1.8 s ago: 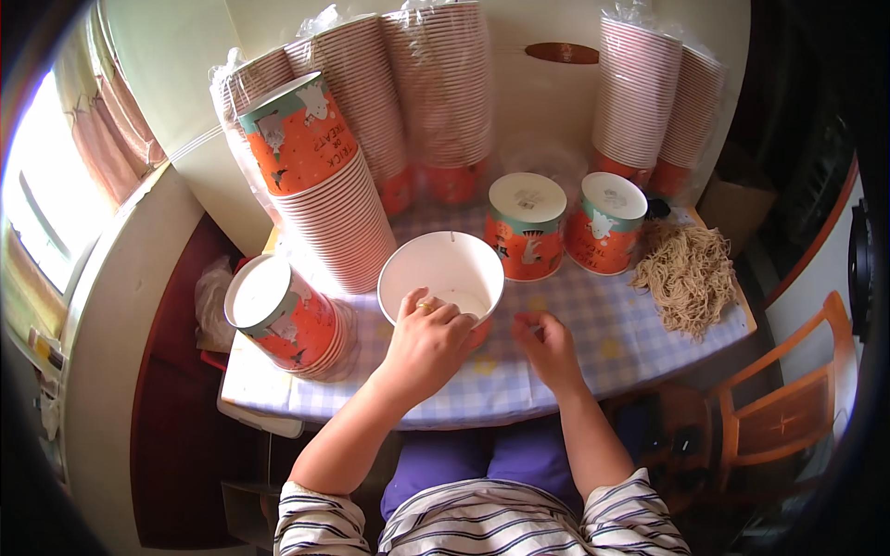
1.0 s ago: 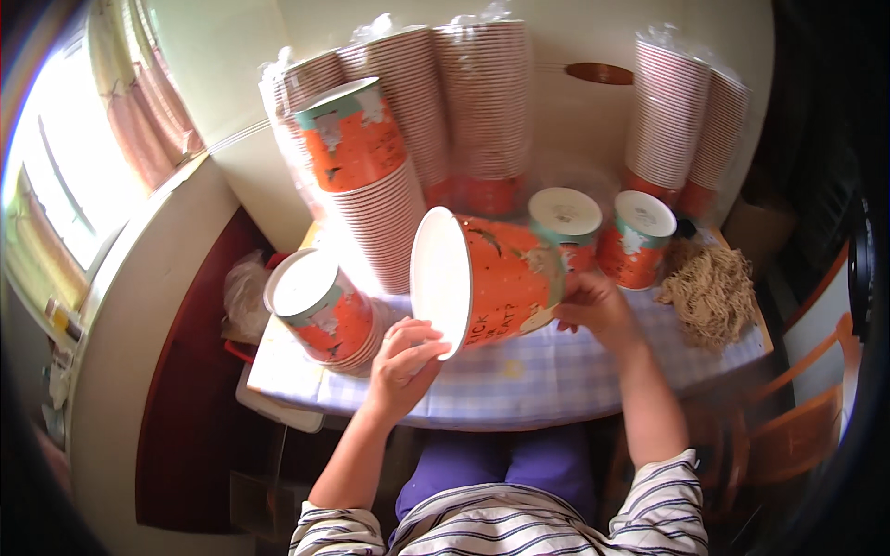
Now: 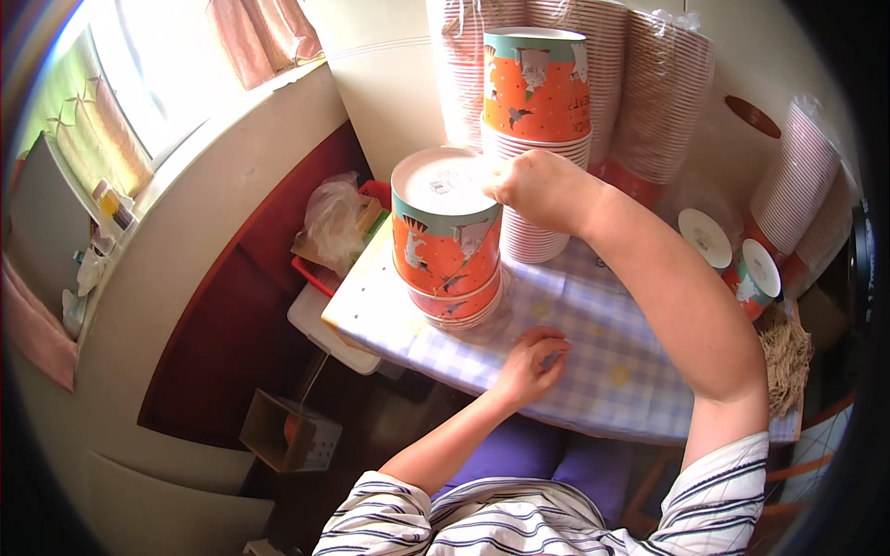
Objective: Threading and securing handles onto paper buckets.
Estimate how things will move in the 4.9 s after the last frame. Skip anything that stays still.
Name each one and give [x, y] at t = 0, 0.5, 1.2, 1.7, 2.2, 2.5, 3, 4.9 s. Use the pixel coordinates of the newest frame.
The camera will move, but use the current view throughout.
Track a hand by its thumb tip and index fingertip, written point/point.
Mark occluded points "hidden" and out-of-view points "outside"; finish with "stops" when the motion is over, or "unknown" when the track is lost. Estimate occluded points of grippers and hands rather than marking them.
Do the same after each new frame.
orange Halloween paper bucket: [446, 222] [444, 240] [444, 245] [446, 247] [445, 250] [453, 246] stops
orange Halloween paper bucket: [702, 242] [702, 242] [702, 242] [702, 242] [702, 242] [702, 242] [690, 263] [635, 317]
left hand: [563, 358]/[565, 346] [564, 359]/[567, 348] [563, 358]/[567, 347] [563, 358]/[567, 348] [561, 357]/[564, 347] [563, 358]/[566, 349] [552, 356]/[557, 347] [571, 286]/[584, 286]
right hand: [506, 191]/[501, 194] [499, 209]/[493, 214] [488, 221]/[487, 224] [488, 227]/[485, 228] [488, 231]/[481, 228] [561, 289]/[554, 266] [703, 281]/[717, 259] [738, 360]/[738, 357]

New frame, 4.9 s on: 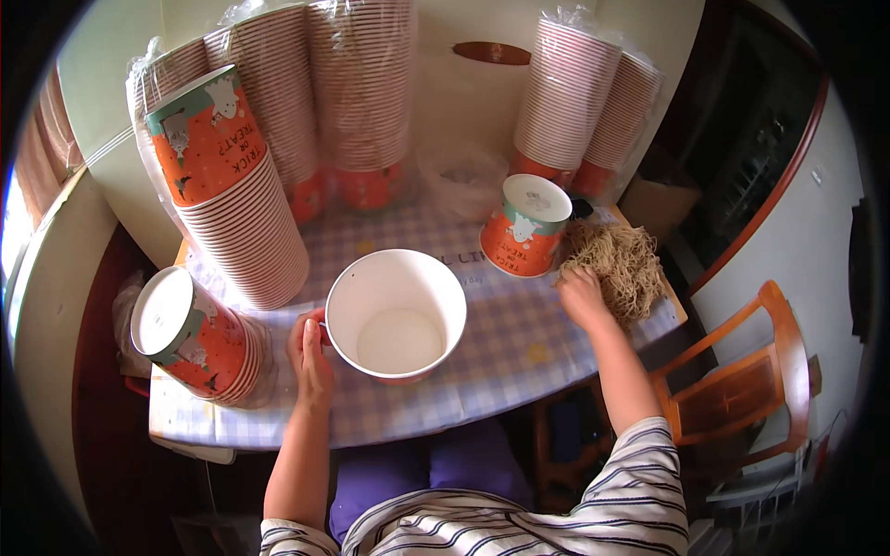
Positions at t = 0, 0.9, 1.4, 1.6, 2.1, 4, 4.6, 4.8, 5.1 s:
piece of twine: hidden [428, 409] [423, 417] [423, 416] [434, 420] [390, 300] [367, 277] stops
left hand: [309, 319]/[329, 311] [415, 413]/[420, 407] [421, 420]/[425, 419] [422, 420]/[423, 419] [430, 428]/[427, 420] [341, 294]/[341, 281] [342, 267]/[352, 268] stops
right hand: [563, 292]/[561, 288] [445, 407]/[443, 403] [436, 419]/[433, 414] [437, 418]/[434, 413] [442, 422]/[441, 416] [399, 304]/[401, 300] [374, 271]/[380, 277] stops

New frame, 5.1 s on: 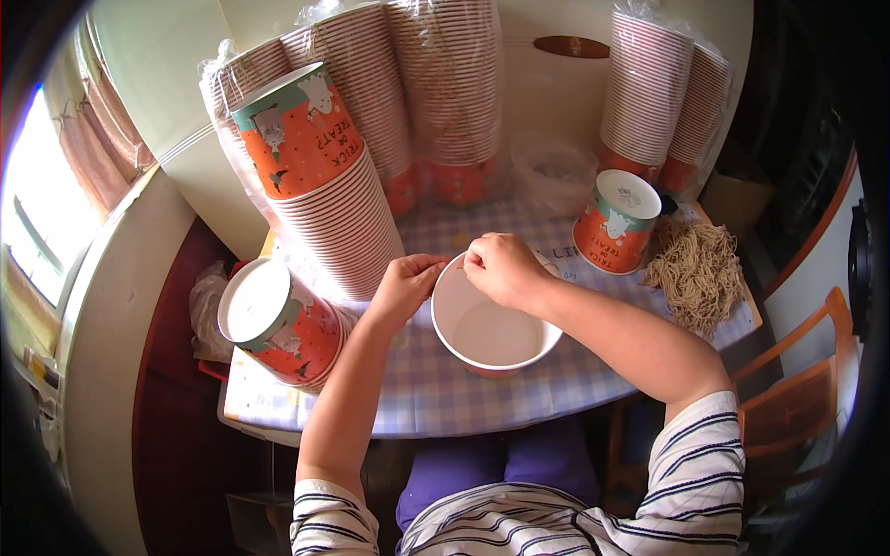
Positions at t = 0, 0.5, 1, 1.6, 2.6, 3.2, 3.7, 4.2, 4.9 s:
orange Halloween paper bucket: [496, 313] [496, 313] [510, 325] [509, 293] [499, 288] [495, 288] [484, 285] stops
piece of twine: [463, 268] [460, 264] [470, 293] [479, 325] [469, 353] [471, 355] [468, 350] stops
left hand: [443, 262]/[452, 263] [450, 269]/[458, 265] [428, 297]/[435, 301] [428, 348]/[436, 352] [467, 377]/[470, 371] [460, 372]/[463, 346] [462, 360]/[463, 347] [460, 362]/[461, 359] [460, 363]/[463, 361]
right hand: [471, 259]/[478, 269] [468, 265]/[471, 271] [487, 294]/[491, 288] [497, 381]/[503, 368] [472, 371]/[478, 365] [481, 373]/[485, 370] [479, 366]/[482, 359] [473, 359]/[470, 351] [474, 355]/[463, 353]

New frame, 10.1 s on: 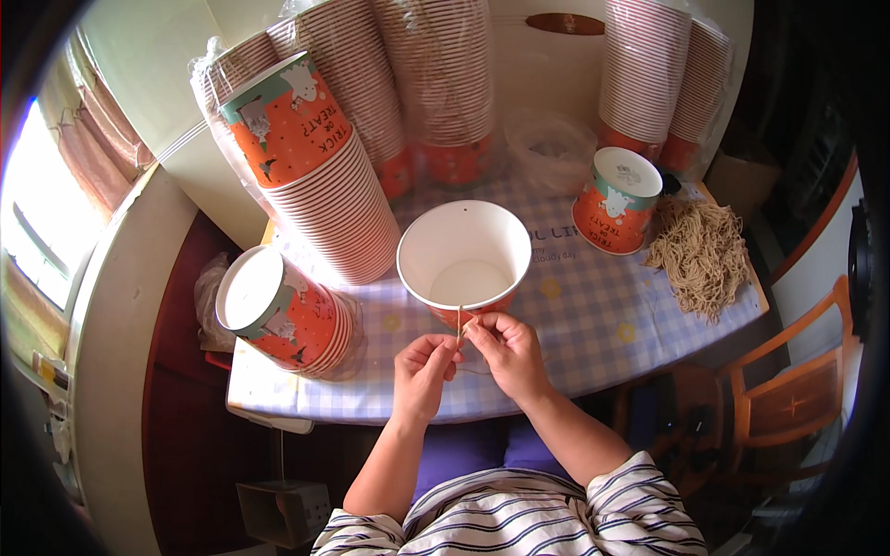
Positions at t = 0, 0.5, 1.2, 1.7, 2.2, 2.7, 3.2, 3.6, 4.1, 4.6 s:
piece of twine: [460, 331] [464, 331] [462, 332] [466, 350] [461, 348] [464, 371] [462, 371] [460, 370] [461, 371] [509, 354]
left hand: [449, 339]/[457, 342] [463, 345]/[465, 344] [460, 361]/[463, 362] [471, 385]/[471, 381] [462, 378]/[457, 363] [453, 318]/[472, 293] [458, 314]/[473, 289] [464, 322]/[473, 290] [462, 313]/[470, 285] [481, 362]/[474, 338]
right hand: [470, 326]/[466, 330] [471, 323]/[469, 325] [459, 345]/[458, 345] [460, 313]/[456, 318] [462, 316]/[457, 322] [470, 320]/[465, 322] [469, 318]/[466, 321] [467, 317]/[463, 323] [466, 317]/[462, 321] [531, 290]/[521, 293]

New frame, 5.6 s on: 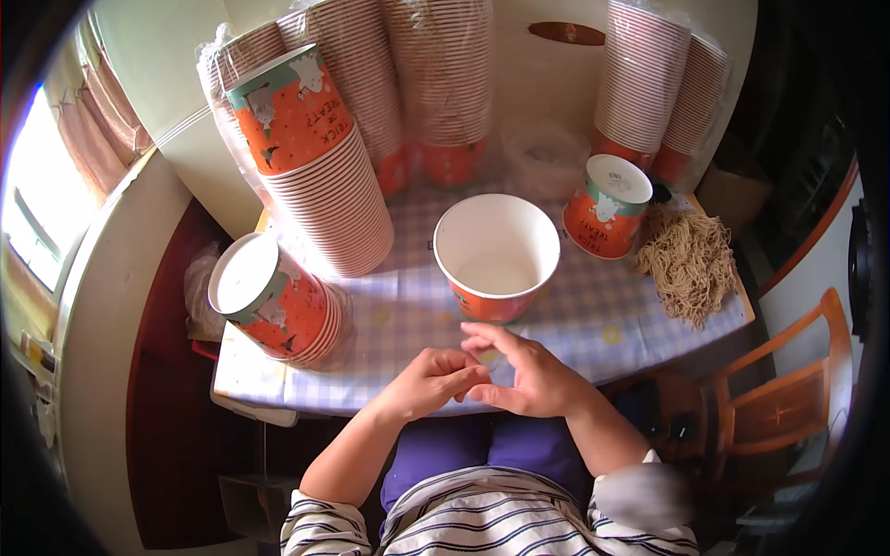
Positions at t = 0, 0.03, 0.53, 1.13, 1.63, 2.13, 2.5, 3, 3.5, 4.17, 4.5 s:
piece of twine: [487, 370] [490, 368] [483, 366] [495, 379] [471, 384] [470, 386] [474, 385] [466, 293] [449, 233] stops
left hand: [479, 364]/[485, 382] [483, 365]/[490, 382] [457, 365]/[478, 386] [469, 391]/[473, 398] [462, 382]/[466, 387] [463, 388]/[460, 387] [464, 393]/[466, 380] [437, 305]/[451, 292] [428, 234]/[434, 228] stops
right hand: [481, 379]/[481, 332] [470, 388]/[468, 338] [495, 351]/[495, 348] [482, 406]/[459, 355] [476, 388]/[475, 379] [477, 390]/[477, 382] [486, 386]/[484, 380] [469, 295]/[469, 298] [463, 231]/[465, 236] [456, 229]/[457, 232] [451, 229]/[448, 231]

